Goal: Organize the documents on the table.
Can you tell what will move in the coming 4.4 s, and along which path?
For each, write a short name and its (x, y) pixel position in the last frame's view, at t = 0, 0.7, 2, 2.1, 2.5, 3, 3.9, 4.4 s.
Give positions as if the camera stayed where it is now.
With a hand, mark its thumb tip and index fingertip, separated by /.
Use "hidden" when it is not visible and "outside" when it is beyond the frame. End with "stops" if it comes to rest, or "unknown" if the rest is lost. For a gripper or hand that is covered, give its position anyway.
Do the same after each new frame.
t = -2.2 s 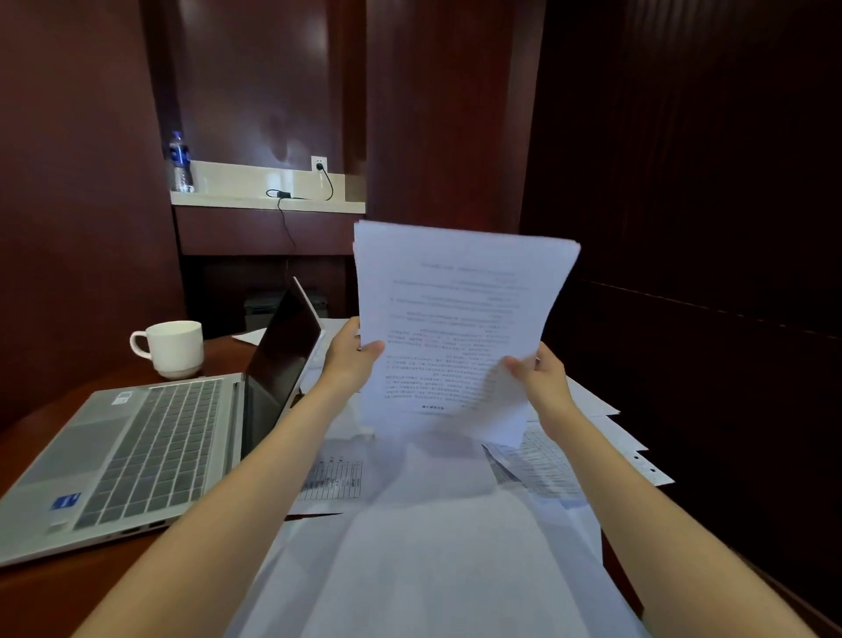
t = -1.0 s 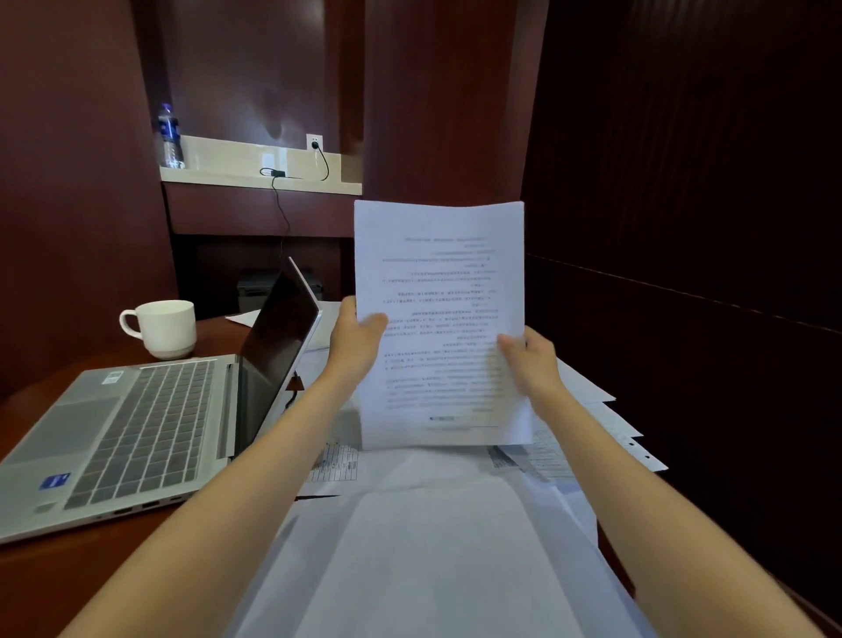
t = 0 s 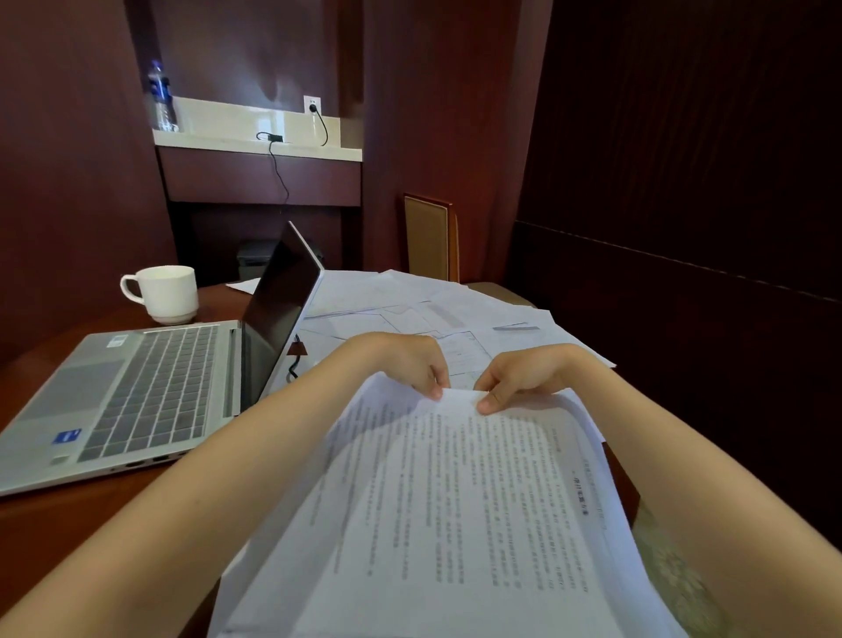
stack of printed text pages: (441, 500) (426, 549) (424, 559) (424, 559) (424, 559) (424, 559) hidden hidden
table sheets with black stamp: (552, 414) (552, 414) (529, 398) (523, 405) (476, 420) (470, 491) (465, 576) (471, 550)
left hand: (440, 393)/(443, 394) (399, 448)/(409, 441) (406, 404)/(419, 378) (404, 400)/(414, 369) (409, 392)/(415, 365) (404, 466)/(404, 459) outside/(475, 609) (401, 580)/(458, 534)
right hand: (477, 412)/(473, 416) (490, 432)/(479, 429) (494, 356)/(495, 363) (478, 360)/(476, 366) (455, 432)/(478, 455) (497, 525)/(474, 528) outside/(425, 587) outside/(447, 561)

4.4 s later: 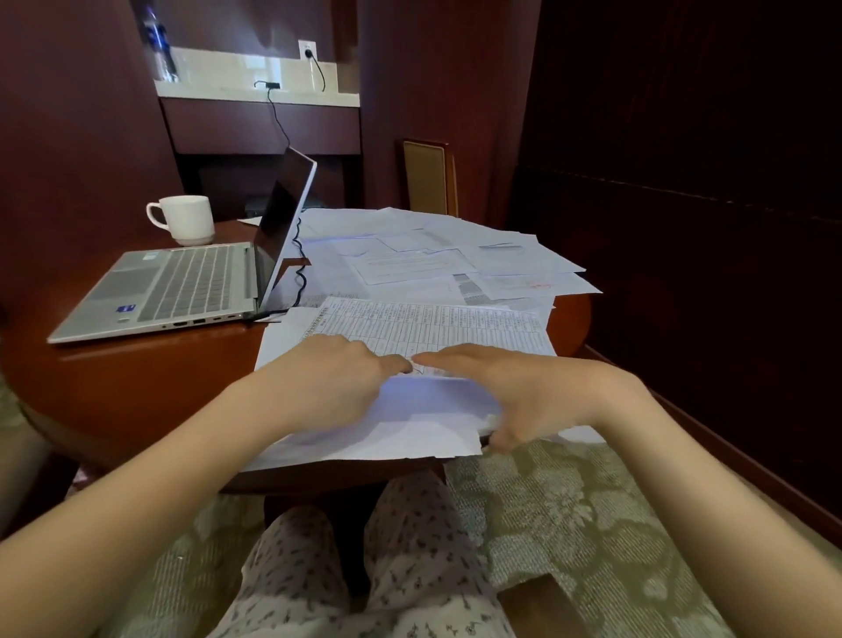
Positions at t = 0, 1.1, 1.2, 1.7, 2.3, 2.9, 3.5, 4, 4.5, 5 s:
table sheets with black stamp: (428, 342) (407, 347) (398, 347) (388, 365) (397, 367) (398, 370) (410, 378) stops
left hand: (379, 365)/(423, 345) (319, 406)/(353, 399) (312, 416)/(349, 403) (375, 418)/(381, 413) (325, 347)/(296, 318) (323, 338)/(297, 295) (384, 269)/(370, 270) (369, 247)/(360, 271) (374, 271)/(375, 264) (368, 274)/(367, 267)
right hand: (489, 446)/(412, 351) (470, 413)/(429, 349) (480, 387)/(428, 346) (483, 378)/(503, 394) (460, 350)/(504, 322) (471, 330)/(491, 307) (450, 287)/(458, 280) (421, 279)/(428, 279) (459, 277)/(482, 262) (494, 261)/(494, 261)

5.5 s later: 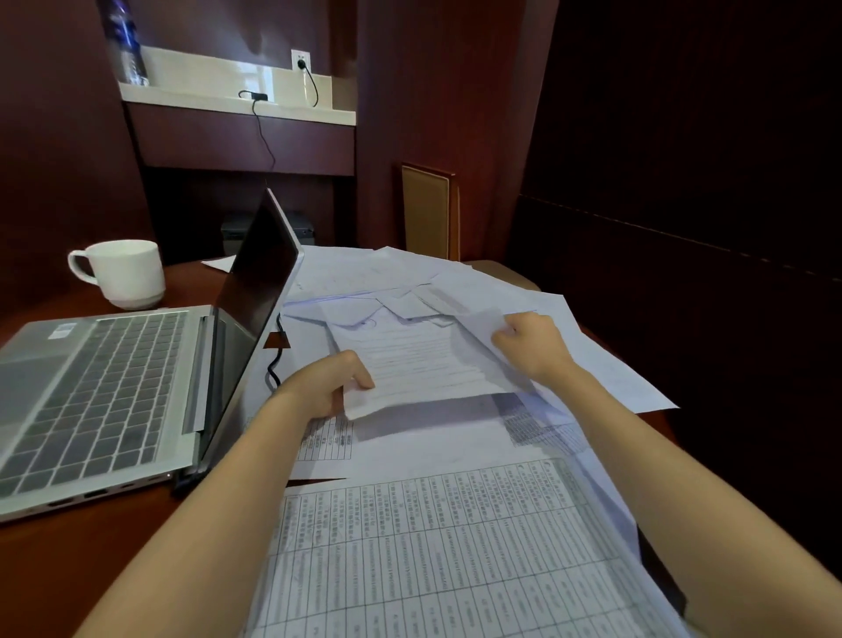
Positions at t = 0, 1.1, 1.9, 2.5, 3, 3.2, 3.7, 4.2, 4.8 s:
table sheets with red stamp: (605, 375) (605, 375) (563, 365) (409, 378) (412, 373) (415, 344) (435, 262) (445, 259) (431, 297)
left hand: (365, 389)/(391, 372) (369, 377)/(358, 370) (378, 387)/(371, 376) (377, 343)/(392, 350) (377, 346)/(368, 329) (394, 310)/(391, 281) (381, 260)/(374, 225) (386, 268)/(378, 241) (366, 249)/(348, 259)
right hand: (506, 335)/(516, 345) (487, 398)/(509, 368) (545, 363)/(545, 364) (405, 361)/(405, 347) (448, 346)/(476, 347) (482, 331)/(495, 350) (501, 311)/(513, 284) (504, 301)/(507, 282) (491, 290)/(486, 277)

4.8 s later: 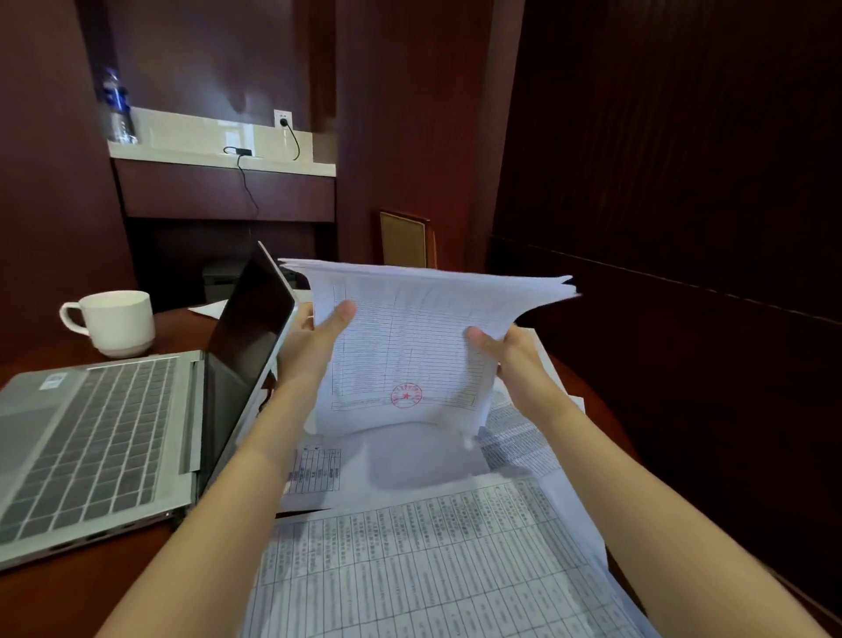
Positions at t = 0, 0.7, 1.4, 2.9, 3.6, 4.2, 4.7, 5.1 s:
table sheets with red stamp: (410, 335) (422, 310) (442, 405) (402, 605) stops
sheets with small printed table: (395, 467) (395, 467) hidden (401, 443) (434, 377) (454, 385) (445, 379) (446, 379)
left hand: (352, 295)/(335, 304) (364, 314)/(355, 302) (439, 364)/(472, 311) (376, 487)/(368, 439) (393, 468)/(393, 402) (385, 418)/(408, 393) (384, 416)/(399, 395) (381, 411)/(398, 394)
right hand: (464, 328)/(459, 316) (479, 331)/(472, 324) (484, 365)/(485, 371) (474, 426)/(480, 416) (472, 378)/(489, 386) (521, 409)/(544, 397) (508, 432)/(535, 413) (507, 405)/(530, 396)

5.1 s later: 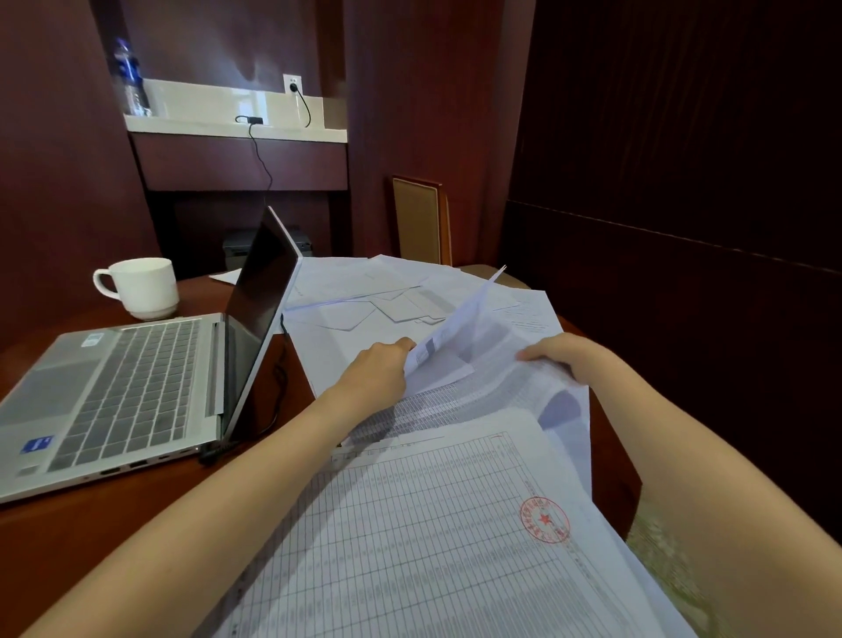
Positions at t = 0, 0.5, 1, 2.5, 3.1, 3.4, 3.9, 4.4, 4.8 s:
sheets with small printed table: (450, 335) (495, 278) (486, 360) (613, 278) (566, 270) (514, 308) (512, 302) (448, 401) (439, 511)
left hand: (387, 364)/(403, 348) (428, 317)/(449, 272) (463, 397)/(477, 382) (508, 331)/(496, 355) (467, 276)/(459, 261) (429, 270)/(420, 261) (412, 268)/(388, 250) (457, 305)/(455, 306) (441, 395)/(446, 401)
right hand: (508, 358)/(532, 352) (564, 297)/(577, 295) (567, 306)/(555, 338) (718, 295)/(714, 285) (663, 315)/(651, 299) (602, 313)/(601, 297) (600, 296)/(594, 291) (536, 359)/(523, 357) (520, 388)/(511, 389)

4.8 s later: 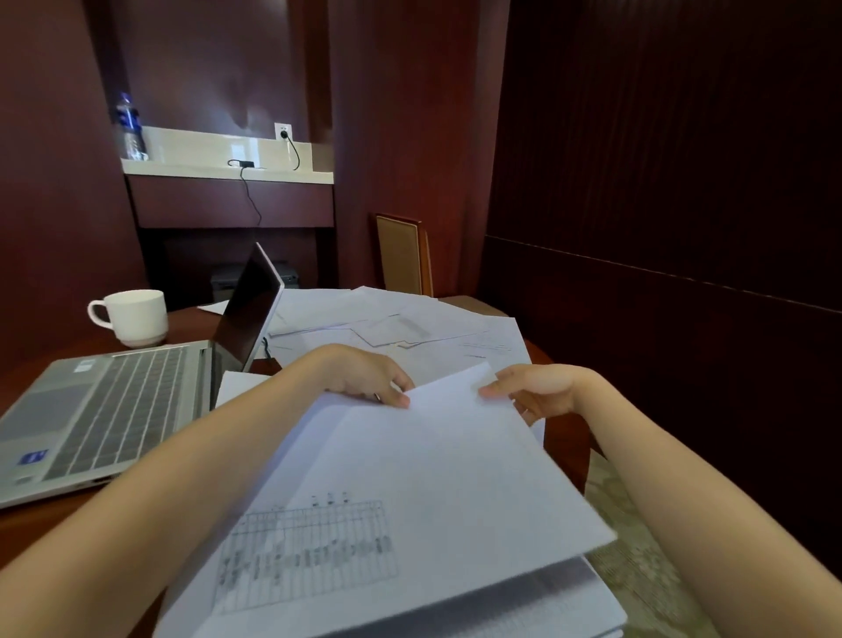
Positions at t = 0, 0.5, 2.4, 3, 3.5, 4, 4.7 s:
sheets with small printed table: (401, 506) (401, 555) (418, 508) stops
blank white sheets: (497, 408) (497, 408) (447, 369) (456, 368) (477, 315) (460, 298) (446, 294)
left hand: (407, 406)/(412, 411) (404, 448)/(406, 438) (399, 363)/(421, 337) (421, 397)/(462, 400) (423, 339)/(398, 322) (402, 282)/(396, 275) (391, 290)/(391, 288)
right hand: (476, 398)/(469, 400) (468, 421)/(456, 418) (493, 371)/(503, 368) (495, 376)/(499, 369) (529, 335)/(529, 316) (501, 298)/(508, 285) (490, 323)/(495, 311)

